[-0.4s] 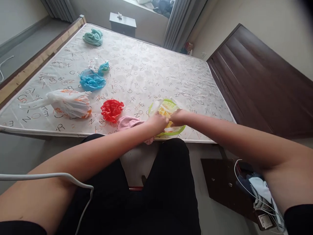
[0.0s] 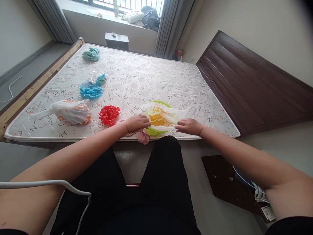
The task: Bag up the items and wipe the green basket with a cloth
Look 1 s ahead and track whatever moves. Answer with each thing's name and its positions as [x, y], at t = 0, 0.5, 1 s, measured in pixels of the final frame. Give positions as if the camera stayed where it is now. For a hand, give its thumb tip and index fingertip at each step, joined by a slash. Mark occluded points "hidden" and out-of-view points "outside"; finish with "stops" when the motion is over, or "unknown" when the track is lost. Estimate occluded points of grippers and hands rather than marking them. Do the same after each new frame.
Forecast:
left hand: [145, 126]/[148, 127] [143, 128]/[143, 125] [146, 111]/[143, 105]
right hand: [176, 130]/[177, 130] [177, 126]/[174, 127] [168, 111]/[168, 105]

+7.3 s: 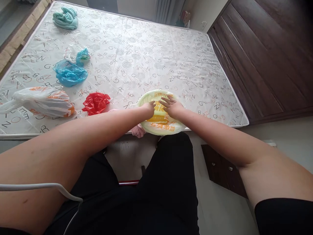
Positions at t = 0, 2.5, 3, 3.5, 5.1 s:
white plastic bag with orange-yellow print: [160, 114] [140, 93] [136, 91] [137, 91] [134, 91]
green plastic basket: [160, 114] [140, 95] [137, 93] [138, 93] [135, 92]
left hand: [157, 120]/[159, 117] [124, 98]/[128, 95] unknown
right hand: [165, 112]/[160, 113] [138, 105]/[140, 103] [125, 97]/[129, 95] [152, 109]/[149, 107] unknown

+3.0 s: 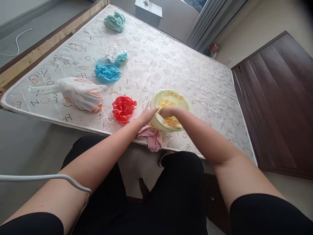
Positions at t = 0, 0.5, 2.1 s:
right hand: [156, 110]/[161, 109] [178, 129]/[176, 126] unknown

